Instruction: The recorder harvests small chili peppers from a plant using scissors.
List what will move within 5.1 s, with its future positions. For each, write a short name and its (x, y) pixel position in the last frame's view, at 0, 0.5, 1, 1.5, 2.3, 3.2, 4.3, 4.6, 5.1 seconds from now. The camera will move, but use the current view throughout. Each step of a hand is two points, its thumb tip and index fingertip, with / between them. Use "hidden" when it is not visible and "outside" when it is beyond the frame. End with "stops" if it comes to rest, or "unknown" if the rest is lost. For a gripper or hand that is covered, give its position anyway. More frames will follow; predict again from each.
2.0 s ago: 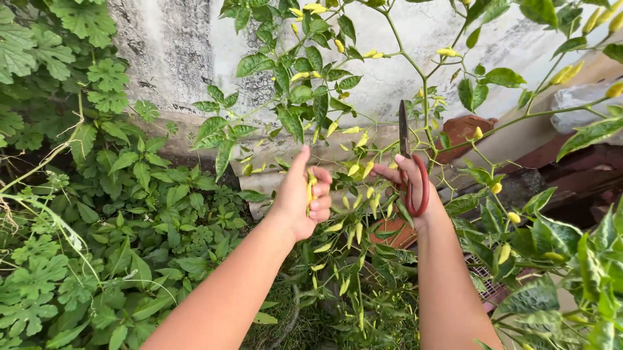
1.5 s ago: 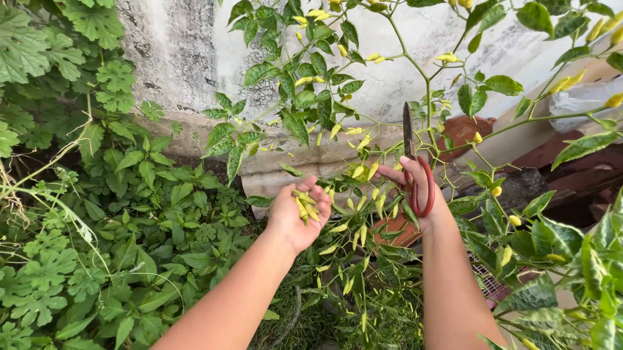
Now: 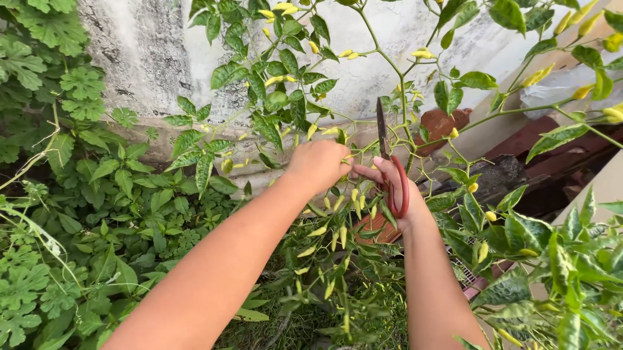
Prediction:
red-handled scissors: (387, 160) (408, 170) (409, 196) (397, 188) (395, 188) (397, 192) (401, 193) (396, 193) (416, 218)
left hand: (350, 166)/(343, 163) (351, 165)/(348, 160) (350, 163)/(346, 155) (346, 169)/(343, 160) (348, 161)/(345, 154) (349, 173)/(347, 166) (356, 164)/(351, 174) (354, 163)/(351, 175) (354, 161)/(355, 169)
right hand: (379, 158)/(371, 161) (384, 180)/(415, 190) (399, 216)/(431, 202) (397, 203)/(420, 199) (392, 209)/(426, 203) (394, 213)/(424, 202) (397, 219)/(428, 208) (391, 224)/(423, 212) (399, 224)/(437, 211)

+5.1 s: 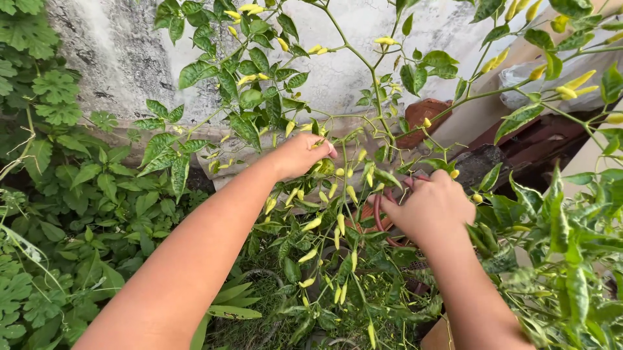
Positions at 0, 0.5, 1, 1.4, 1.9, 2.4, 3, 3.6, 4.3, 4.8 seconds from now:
red-handled scissors: (391, 199) (384, 209) (369, 215) (367, 212) (378, 204) (379, 179) (306, 197) (347, 226) (329, 268) (360, 325)
handful of yellow-green chili peppers: (317, 144) (322, 154) (318, 153) (315, 151) (311, 149) (281, 115) (266, 213) (216, 272) (240, 288) (293, 323)
left hand: (332, 148)/(333, 157) (331, 163)/(325, 159) (324, 176)/(320, 169) (326, 175)/(321, 170) (322, 158)/(316, 155) (285, 104)/(295, 111) (263, 203)/(281, 200) (210, 239)/(228, 230) (218, 253)/(258, 250) (280, 290)/(311, 292)
right hand: (375, 206)/(411, 192) (369, 234)/(421, 223) (358, 239)/(401, 225) (357, 232)/(397, 224) (358, 229)/(395, 237) (350, 193)/(363, 201) (283, 226)/(293, 221) (325, 249)/(345, 245) (310, 290)/(324, 283) (344, 349)/(357, 341)

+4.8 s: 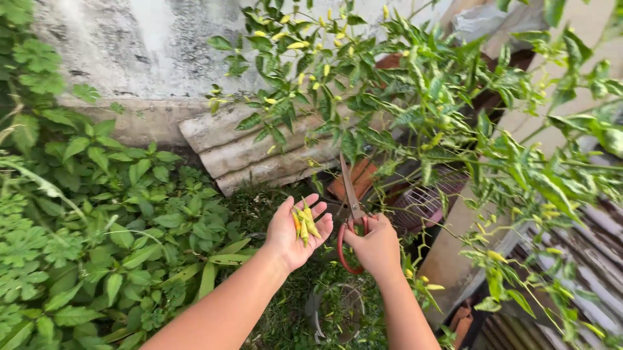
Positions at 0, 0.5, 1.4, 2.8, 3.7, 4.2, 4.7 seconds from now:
red-handled scissors: (355, 214) (385, 278) outside outside outside outside outside
handful of yellow-green chili peppers: (304, 223) (353, 267) outside outside outside outside outside
left hand: (290, 199)/(315, 198) (337, 242)/(356, 240) outside outside outside outside outside
right hand: (346, 232)/(355, 228) (373, 293)/(375, 284) outside outside outside outside outside

